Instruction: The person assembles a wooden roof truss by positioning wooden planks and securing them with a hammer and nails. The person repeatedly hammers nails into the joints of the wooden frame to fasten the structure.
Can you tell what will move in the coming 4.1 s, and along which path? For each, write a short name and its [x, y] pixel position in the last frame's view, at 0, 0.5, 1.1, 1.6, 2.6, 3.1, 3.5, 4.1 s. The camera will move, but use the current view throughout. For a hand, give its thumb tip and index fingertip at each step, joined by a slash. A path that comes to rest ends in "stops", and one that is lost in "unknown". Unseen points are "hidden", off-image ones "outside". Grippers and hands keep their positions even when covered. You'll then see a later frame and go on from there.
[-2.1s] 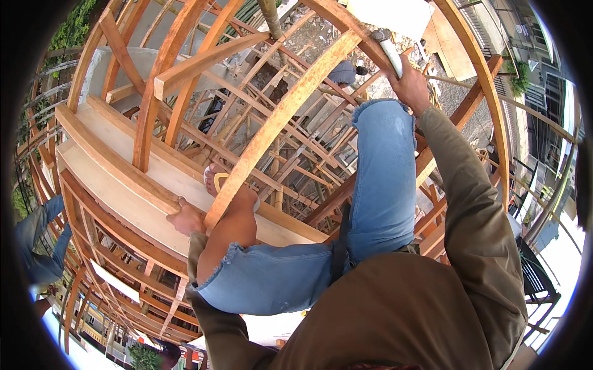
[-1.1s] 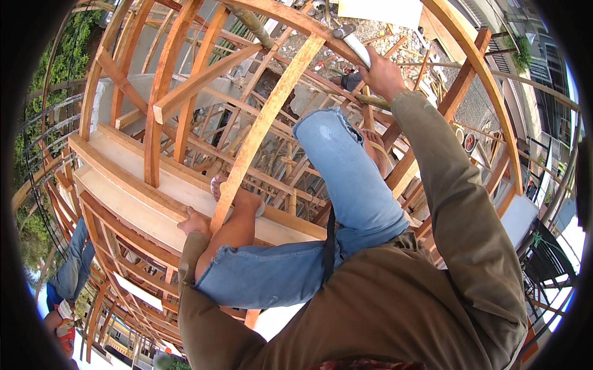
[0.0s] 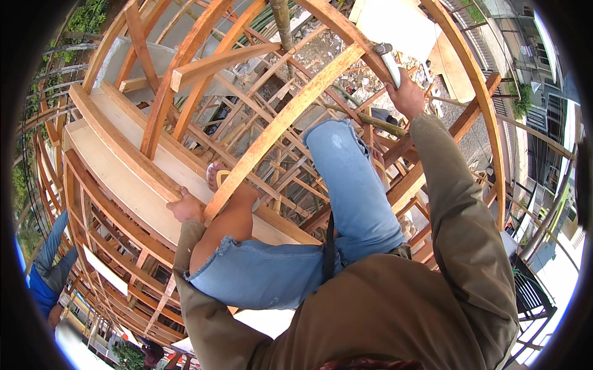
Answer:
hammer with a white handle: [390, 65] [389, 64] [392, 64] [397, 63] [395, 63] [395, 65] [395, 67] [397, 74]

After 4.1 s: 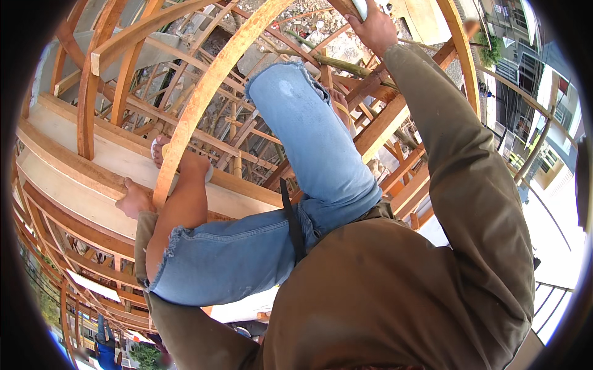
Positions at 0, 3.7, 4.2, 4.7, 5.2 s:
hammer with a white handle: [360, 7] outside outside outside outside
right hand: [354, 18]/outside [343, 15]/[354, 3] [343, 15]/[354, 2] [344, 11]/outside [343, 2]/outside

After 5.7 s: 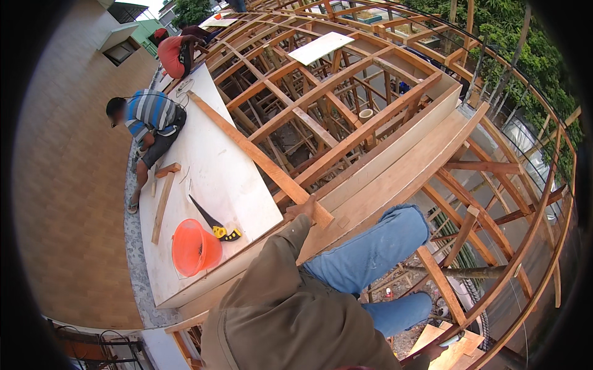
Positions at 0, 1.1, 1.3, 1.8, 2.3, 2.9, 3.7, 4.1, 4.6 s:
long wooden plank: [255, 154] [355, 133] [382, 156] [366, 172] [355, 177] [402, 169] [419, 166] [430, 188] [469, 155]
left hand: [316, 194]/[290, 207] [437, 157]/[434, 162] [459, 187]/[453, 195] [347, 174]/[358, 143] [292, 145]/[307, 132] [344, 143]/[350, 137] [402, 175]/[417, 154] [377, 158]/[391, 146] [405, 111]/[411, 106]
right hand: [441, 338]/[448, 344] [437, 340]/[444, 345] [435, 341]/[442, 346] [433, 342]/[441, 347] [432, 344]/[438, 350] [432, 343]/[439, 351] [436, 343]/[445, 350] [432, 345]/[440, 351] [432, 345]/[439, 353]

